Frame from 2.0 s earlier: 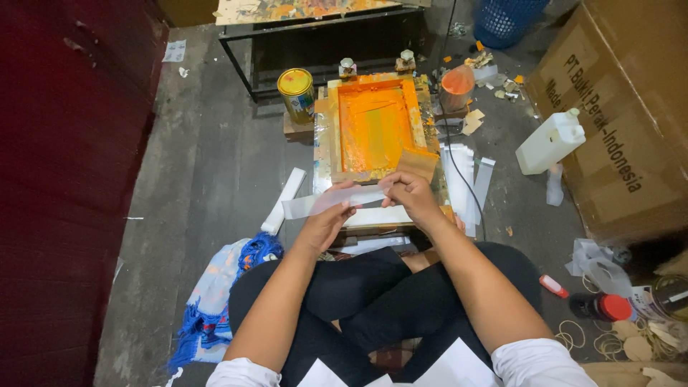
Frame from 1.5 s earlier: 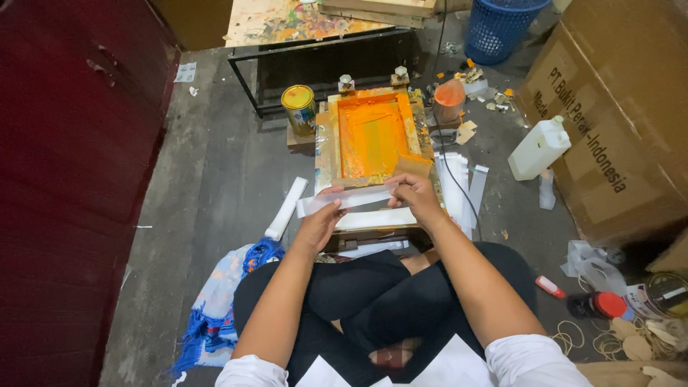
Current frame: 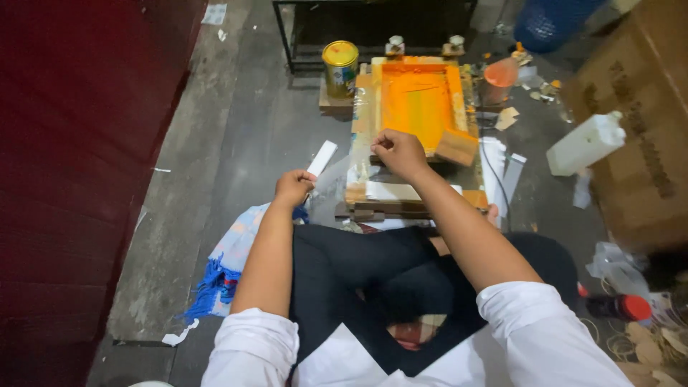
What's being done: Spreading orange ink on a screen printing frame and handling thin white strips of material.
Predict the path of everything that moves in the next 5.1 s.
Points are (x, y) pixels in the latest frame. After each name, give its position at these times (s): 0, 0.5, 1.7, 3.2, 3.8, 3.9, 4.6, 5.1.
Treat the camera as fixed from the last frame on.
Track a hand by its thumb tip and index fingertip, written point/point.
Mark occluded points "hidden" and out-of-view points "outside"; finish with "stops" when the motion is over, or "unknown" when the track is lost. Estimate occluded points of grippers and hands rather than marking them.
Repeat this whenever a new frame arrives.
translucent white strip: (339, 170) (314, 161) (312, 156) hidden hidden hidden hidden hidden
left hand: (310, 187)/(313, 181) (301, 189)/(305, 183) (309, 166)/(292, 153) (376, 198)/(380, 182) (368, 192)/(372, 189) (368, 192)/(373, 189) (368, 196)/(371, 187) (363, 198)/(367, 191)
right hand: (377, 151)/(376, 147) (333, 129)/(328, 121) (337, 138)/(330, 127) (436, 196)/(434, 181) (436, 197)/(434, 188) stops

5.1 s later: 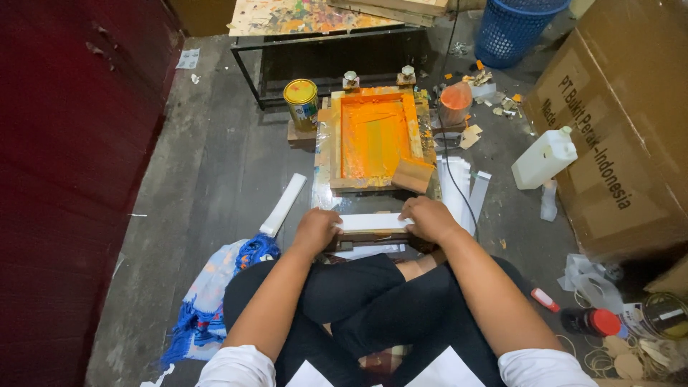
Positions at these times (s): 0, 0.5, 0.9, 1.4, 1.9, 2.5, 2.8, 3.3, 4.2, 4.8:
translucent white strip: hidden hidden hidden hidden hidden (372, 219) (372, 217) (378, 176) (389, 186) (396, 191)
left hand: (333, 231)/(337, 224) (337, 230)/(340, 226) (332, 230)/(337, 226) (334, 229)/(336, 228) (334, 233)/(337, 228) (333, 227)/(336, 227) (333, 220)/(336, 218) (328, 180)/(327, 174) (346, 193)/(344, 188) (351, 199)/(349, 192)
right hand: (408, 227)/(404, 219) (403, 224)/(405, 222) (406, 223)/(410, 223) (410, 225)/(409, 225) (411, 225)/(410, 222) (411, 225)/(409, 222) (413, 219)/(408, 215) (415, 172)/(417, 167) (364, 190)/(366, 189) (356, 197)/(355, 188)

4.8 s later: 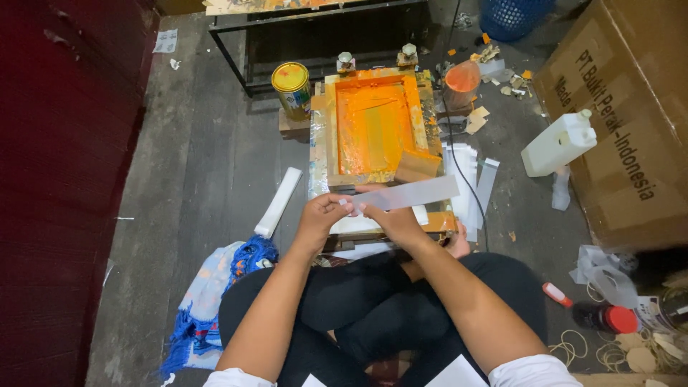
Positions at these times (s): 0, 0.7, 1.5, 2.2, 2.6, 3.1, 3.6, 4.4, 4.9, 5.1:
translucent white strip: (402, 196) (391, 194) (360, 184) (350, 185) (339, 197) (353, 186) (366, 179) stops
left hand: (353, 205)/(350, 197) (339, 196)/(338, 191) (310, 186)/(308, 180) (326, 190)/(327, 188) (341, 200)/(342, 179) (330, 194)/(327, 181) (317, 188)/(313, 179) (317, 188)/(312, 183) (308, 192)/(314, 180) (315, 188)/(315, 177)
right hand: (358, 206)/(356, 194) (373, 196)/(371, 186) (392, 177)/(390, 169) (396, 175)/(393, 167) (382, 188)/(383, 176) (394, 180)/(395, 170) (408, 171)/(414, 164) (415, 174)/(416, 168) (432, 171)/(419, 164) (423, 169)/(419, 161)

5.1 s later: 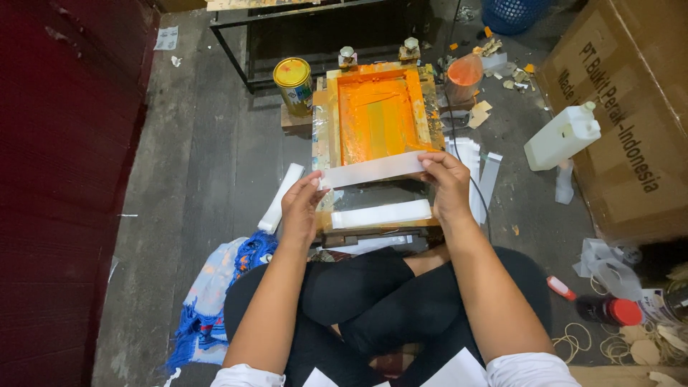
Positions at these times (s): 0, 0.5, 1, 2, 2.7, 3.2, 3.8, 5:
translucent white strip: (372, 170) (376, 170) (379, 173) (413, 194) (382, 183) (362, 179) (353, 179) (382, 175)
left hand: (317, 183)/(317, 172) (328, 187)/(319, 173) (330, 189)/(322, 176) (358, 208)/(356, 189) (333, 189)/(327, 180) (318, 184)/(312, 177) (312, 181)/(299, 173) (368, 229)/(376, 207)
right hand: (425, 164)/(421, 156) (419, 165)/(432, 149) (410, 168)/(410, 152) (368, 197)/(363, 185) (388, 186)/(387, 191) (392, 172)/(390, 170) (401, 169)/(395, 162) (392, 134)/(393, 115)

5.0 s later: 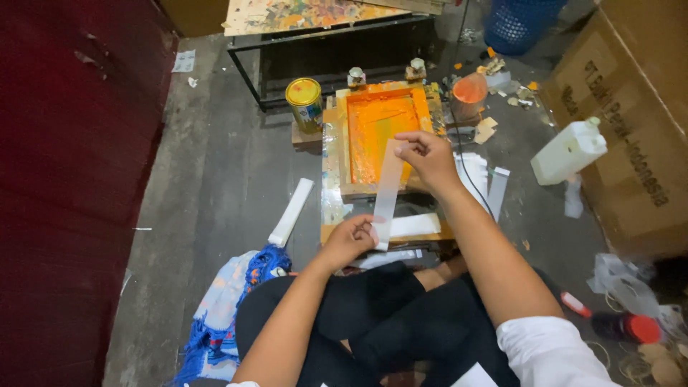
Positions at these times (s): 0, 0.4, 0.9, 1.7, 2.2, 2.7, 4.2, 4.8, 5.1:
translucent white strip: (388, 193) (375, 195) (380, 221) (381, 173) (388, 166) (388, 166) hidden hidden hidden
wooden squeegee: (420, 177) (420, 177) (423, 170) (440, 98) (434, 94) (426, 134) (372, 134) (379, 175) (373, 164)
wooden screen printing frame with orange ink: (385, 138) (385, 138) (385, 138) (382, 105) (380, 106) (381, 121) (379, 136) stops
left hand: (374, 245)/(381, 223) (368, 241)/(372, 218) (363, 252)/(367, 232) (379, 200)/(371, 185) (393, 215)/(388, 196) (383, 213)/(380, 195) (362, 202)/(349, 180) (358, 209)/(349, 189) (358, 204)/(349, 188)
right hand: (396, 153)/(396, 135) (402, 176)/(399, 142) (410, 188)/(400, 162) (406, 140)/(414, 119) (406, 141)/(412, 121) (410, 167)/(408, 141) (385, 163)/(379, 149) (396, 187)/(382, 168) (395, 175)/(383, 166)

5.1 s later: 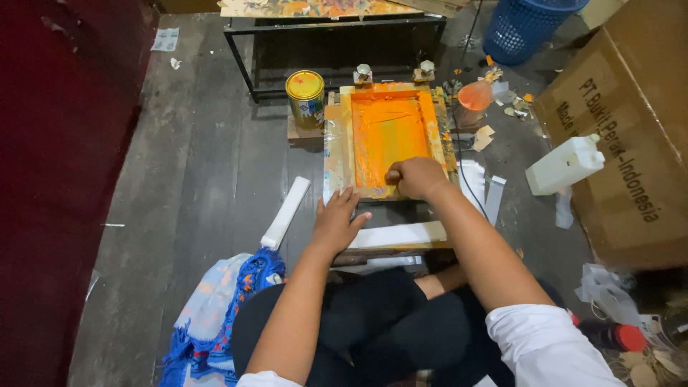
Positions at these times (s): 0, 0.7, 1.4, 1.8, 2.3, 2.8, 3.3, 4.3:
wooden squeegee: (401, 176) (398, 168) (402, 182) (399, 150) (401, 172) (403, 184) (402, 153) (403, 184)
right hand: (406, 183)/(393, 173) (398, 184)/(389, 160) (412, 195)/(392, 174) (404, 159)/(392, 147) (404, 187)/(394, 170) (410, 202)/(393, 177) (408, 162)/(398, 152) (409, 202)/(394, 175)

